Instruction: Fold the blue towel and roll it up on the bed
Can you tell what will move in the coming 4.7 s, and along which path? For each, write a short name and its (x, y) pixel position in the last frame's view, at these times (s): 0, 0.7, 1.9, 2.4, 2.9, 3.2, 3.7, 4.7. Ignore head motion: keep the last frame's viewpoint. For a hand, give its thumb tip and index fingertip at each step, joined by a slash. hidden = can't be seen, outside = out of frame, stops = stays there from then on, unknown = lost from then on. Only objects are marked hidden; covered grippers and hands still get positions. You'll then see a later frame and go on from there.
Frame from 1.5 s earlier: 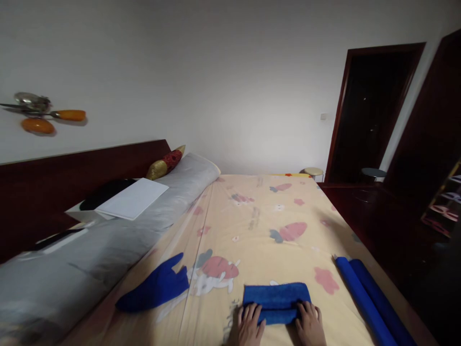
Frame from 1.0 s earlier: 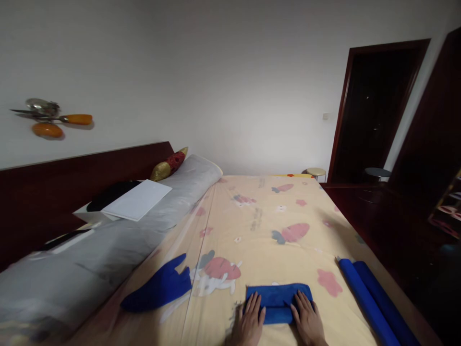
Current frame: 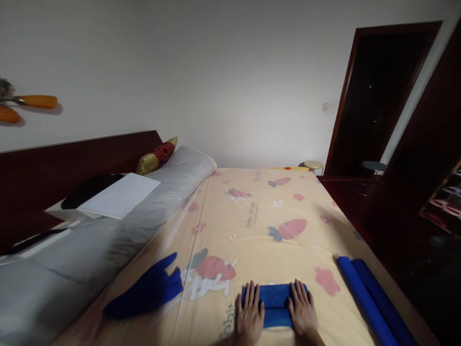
left hand: (260, 303)/(259, 286) (244, 345)/(254, 320) (268, 317)/(274, 294) (249, 325)/(257, 306) (244, 317)/(256, 292) (242, 314)/(255, 295) (241, 313)/(251, 301) (268, 308)/(276, 289)
right hand: (289, 299)/(291, 284) (310, 344)/(301, 317) (276, 315)/(275, 293) (295, 323)/(290, 303) (295, 309)/(287, 292) (299, 309)/(290, 292) (302, 312)/(292, 295) (280, 309)/(275, 290)

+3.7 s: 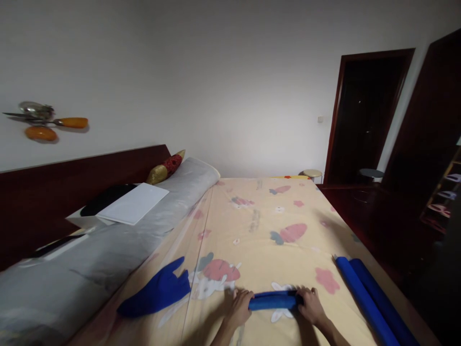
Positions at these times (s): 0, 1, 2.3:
left hand: (246, 308)/(256, 298) (271, 305)/(279, 286) (247, 299)/(254, 291)
right hand: (304, 307)/(294, 292) (283, 306)/(278, 287) (303, 299)/(294, 284)

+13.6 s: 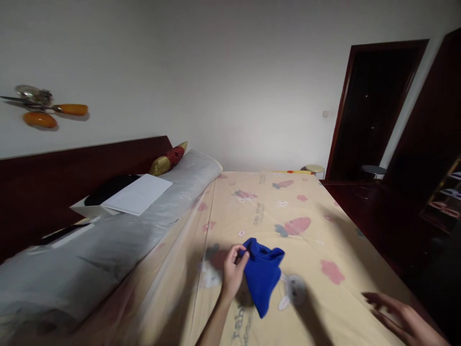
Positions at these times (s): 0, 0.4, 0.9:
blue towel: (261, 273) (298, 311) (308, 305)
left hand: (247, 251)/(244, 251) (290, 280)/(289, 280) (305, 287)/(301, 286)
right hand: (376, 305)/(371, 292) (305, 296)/(300, 292) (301, 294)/(303, 304)

